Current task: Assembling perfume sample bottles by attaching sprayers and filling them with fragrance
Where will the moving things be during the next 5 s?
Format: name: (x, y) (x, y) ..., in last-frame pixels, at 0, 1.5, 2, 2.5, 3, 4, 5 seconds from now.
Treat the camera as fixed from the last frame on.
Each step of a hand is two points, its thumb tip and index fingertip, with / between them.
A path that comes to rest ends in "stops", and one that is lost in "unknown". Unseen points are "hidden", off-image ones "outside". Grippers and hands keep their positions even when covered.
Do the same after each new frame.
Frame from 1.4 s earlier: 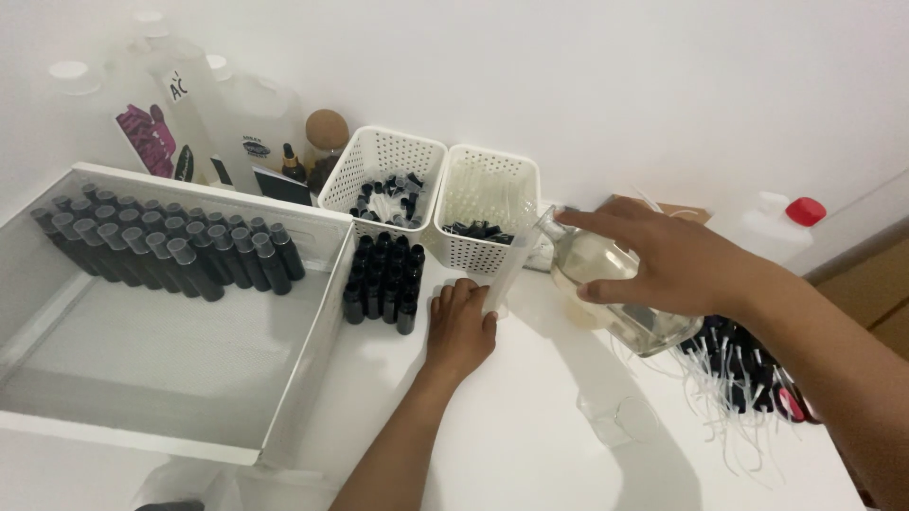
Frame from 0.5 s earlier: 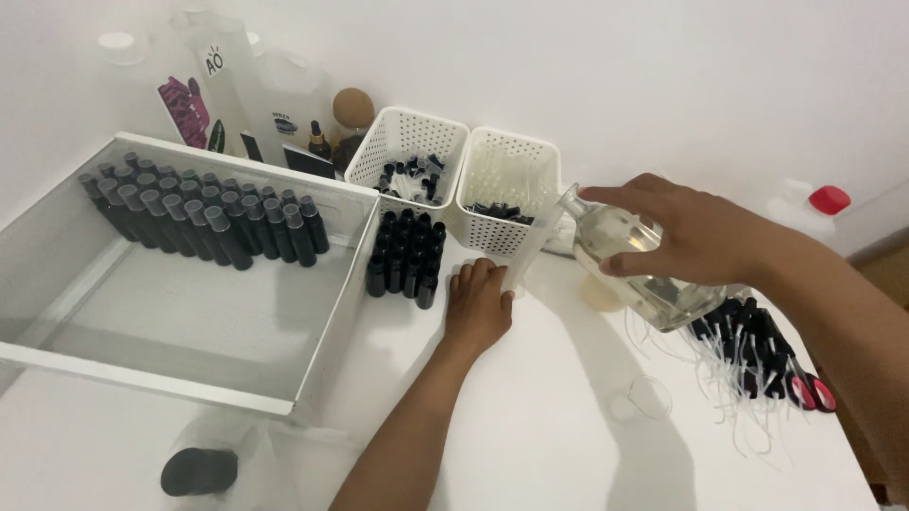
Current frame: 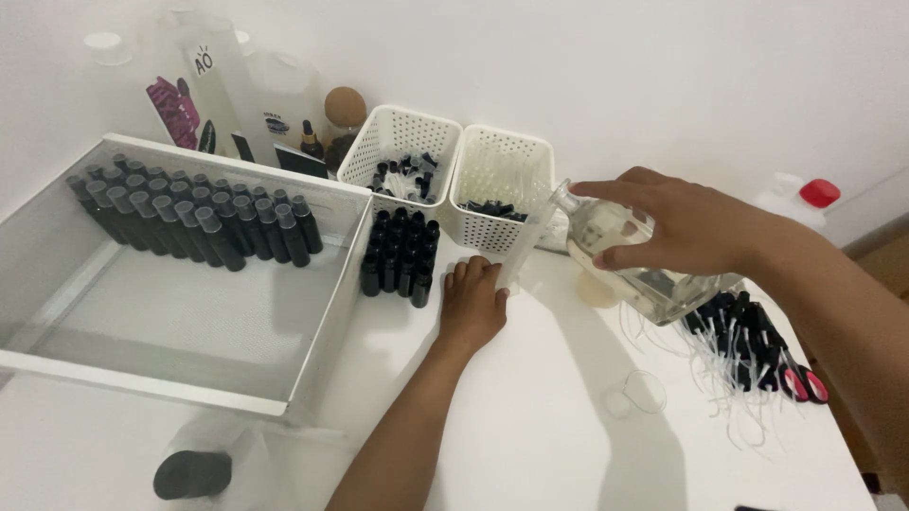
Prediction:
clear glass fragrance bottle: (639, 258) (641, 258) (639, 257) (641, 258) (638, 257) (628, 262) (565, 262)
right hand: (600, 260)/(572, 186) (601, 257)/(571, 186) (599, 256)/(570, 186) (601, 256)/(570, 186) (601, 256)/(570, 186) (598, 262)/(576, 188) (560, 279)/(601, 220)

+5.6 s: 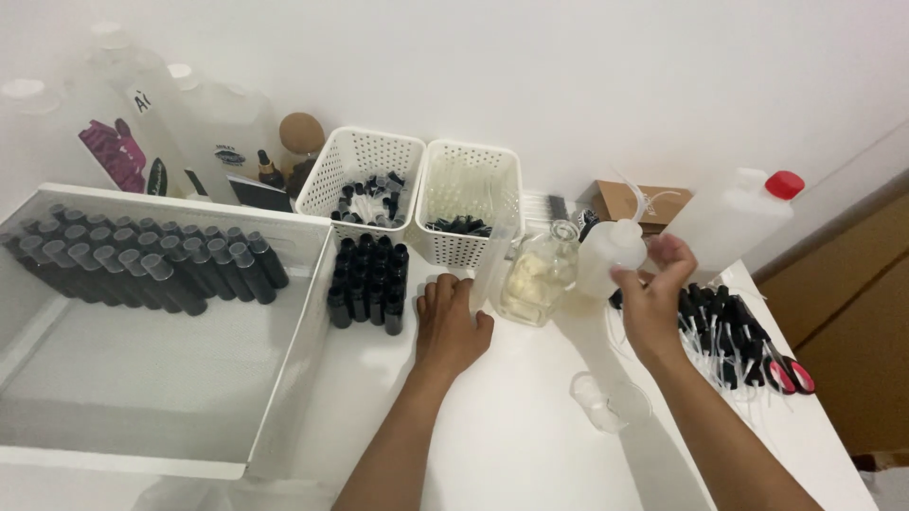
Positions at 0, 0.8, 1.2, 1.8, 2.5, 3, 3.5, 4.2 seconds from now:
plastic squeeze bottle with curved spout: (608, 261) (646, 278) (637, 299) (640, 304) (663, 298) (678, 298) stops
right hand: (616, 269)/(666, 240) (629, 297)/(662, 237) (635, 315)/(647, 271) (641, 313)/(651, 284) (664, 306)/(682, 279) (678, 306)/(691, 278) stops

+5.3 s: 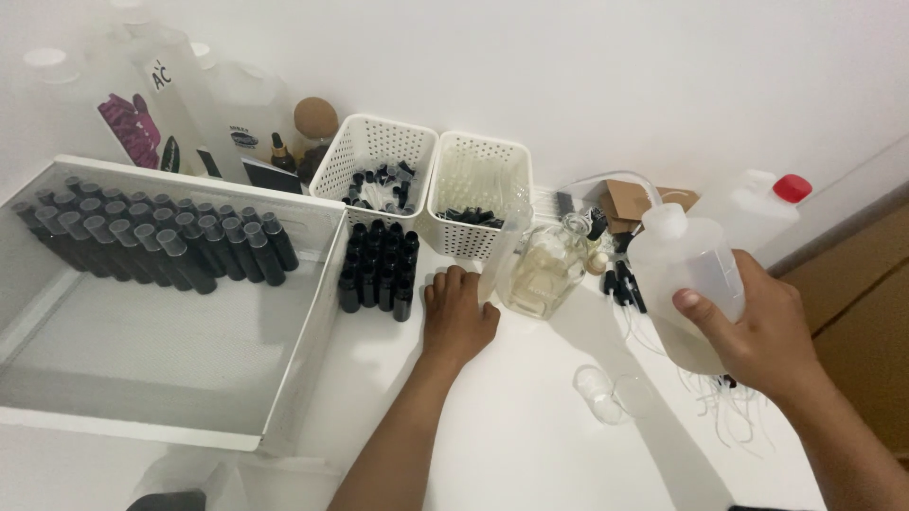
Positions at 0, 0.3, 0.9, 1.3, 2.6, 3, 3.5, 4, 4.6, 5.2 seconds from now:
plastic squeeze bottle with curved spout: (687, 288) (683, 288) (682, 287) (681, 288) (597, 281) stops
clear plastic graduated cylinder: (501, 255) (502, 256) (501, 256) (501, 255) (509, 258) (509, 258) (509, 258) (544, 273) (563, 256) (560, 256)
small clear glass beaker: (612, 396) (612, 396) (612, 396) (612, 396) (612, 396) (581, 348) (474, 274) (471, 271) (509, 282) (507, 285)
left hand: (487, 308)/(477, 288) (487, 307)/(477, 287) (487, 307)/(477, 285) (487, 306)/(478, 286) (463, 265)/(467, 266) (497, 330)/(486, 289) (489, 293)/(464, 258) (483, 291)/(460, 253) (526, 305)/(496, 271) (524, 306)/(496, 274)
right hand: (689, 293)/(704, 267) (684, 292)/(700, 272) (682, 292)/(702, 272) (680, 292)/(698, 269) (629, 388)/(628, 332) (590, 368)/(588, 329) (525, 230)/(544, 212) (567, 238)/(562, 222) (598, 261)/(587, 234) (579, 256)/(563, 237)

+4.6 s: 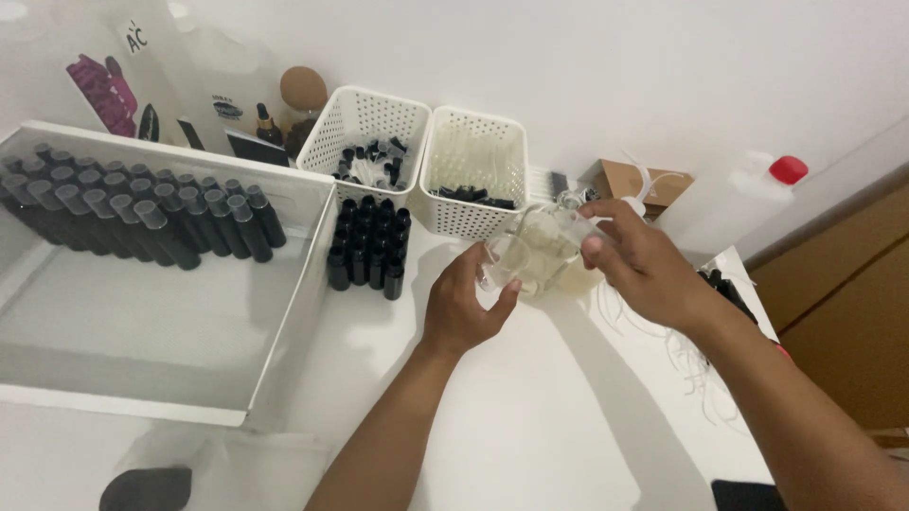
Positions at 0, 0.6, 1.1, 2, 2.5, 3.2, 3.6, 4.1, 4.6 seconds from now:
clear plastic graduated cylinder: (557, 234) (554, 234) (554, 232) (554, 225) (553, 220) (557, 215) (558, 214) stops
right hand: (592, 240)/(581, 212) (573, 234)/(557, 214) (572, 232)/(557, 212) (573, 224)/(556, 206) (572, 218)/(553, 197) (578, 214)/(558, 193) (576, 212)/(559, 193) (578, 214)/(563, 190) (580, 210)/(564, 187)

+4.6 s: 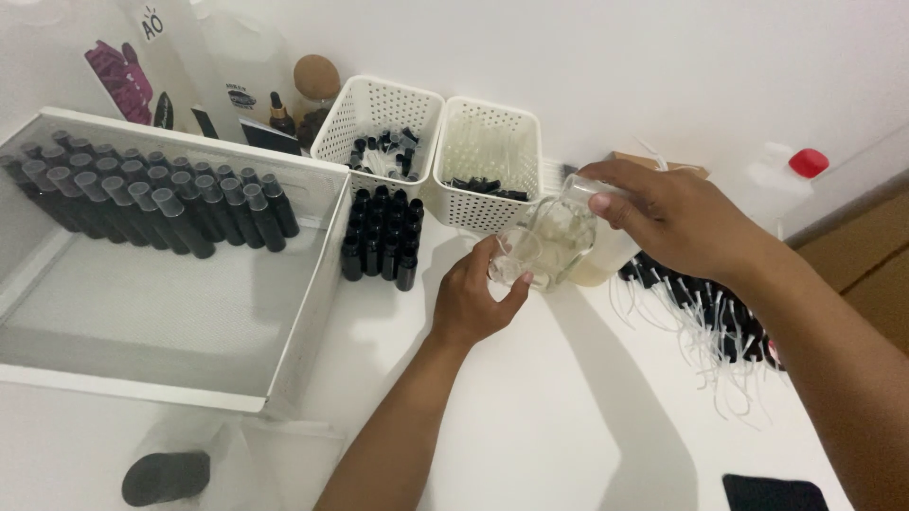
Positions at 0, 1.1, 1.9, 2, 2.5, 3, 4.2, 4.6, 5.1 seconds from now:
clear plastic graduated cylinder: (579, 199) (573, 202) (572, 205) (572, 205) (571, 205) (567, 217) (583, 279) (525, 219) (527, 216)
small clear glass beaker: (513, 257) (512, 257) (514, 258) (514, 258) (514, 258) (513, 258) (495, 251) (477, 248) (494, 253)
left hand: (526, 277)/(501, 247) (525, 278)/(501, 244) (526, 278)/(502, 246) (526, 277)/(502, 245) (525, 278)/(503, 247) (531, 276)/(501, 243) (506, 269)/(481, 232) (494, 265)/(466, 225) (513, 267)/(483, 231)
right hand: (599, 201)/(582, 177) (591, 199)/(574, 179) (590, 205)/(573, 178) (589, 207)/(572, 178) (588, 206)/(572, 179) (575, 215)/(556, 199) (545, 237)/(539, 231) (528, 200)/(548, 177) (557, 225)/(574, 211)

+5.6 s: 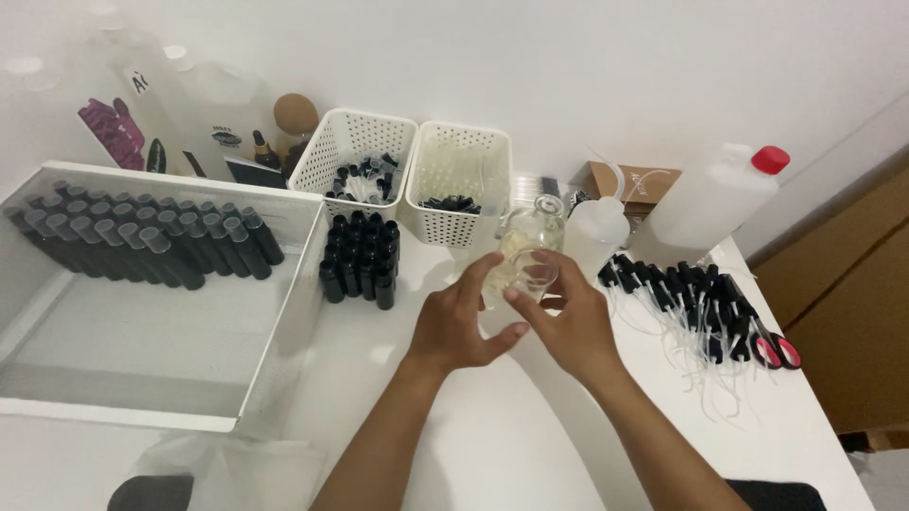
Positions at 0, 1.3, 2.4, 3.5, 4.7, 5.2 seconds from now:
small clear glass beaker: (533, 274) (554, 292) (555, 185) (519, 175) (514, 172) (509, 170)
small black sample vial: (385, 291) (454, 230) (475, 214) (486, 211) (482, 209) (479, 207)
left hand: (524, 331)/(498, 256) (469, 233)/(448, 216) (474, 225)/(476, 194) (487, 220)/(490, 192) (482, 216)/(487, 188) (480, 218)/(483, 189)
right hand: (508, 295)/(538, 255) (537, 319)/(554, 273) (545, 218)/(561, 156) (523, 202)/(520, 143) (519, 195)/(505, 135) (517, 195)/(500, 135)

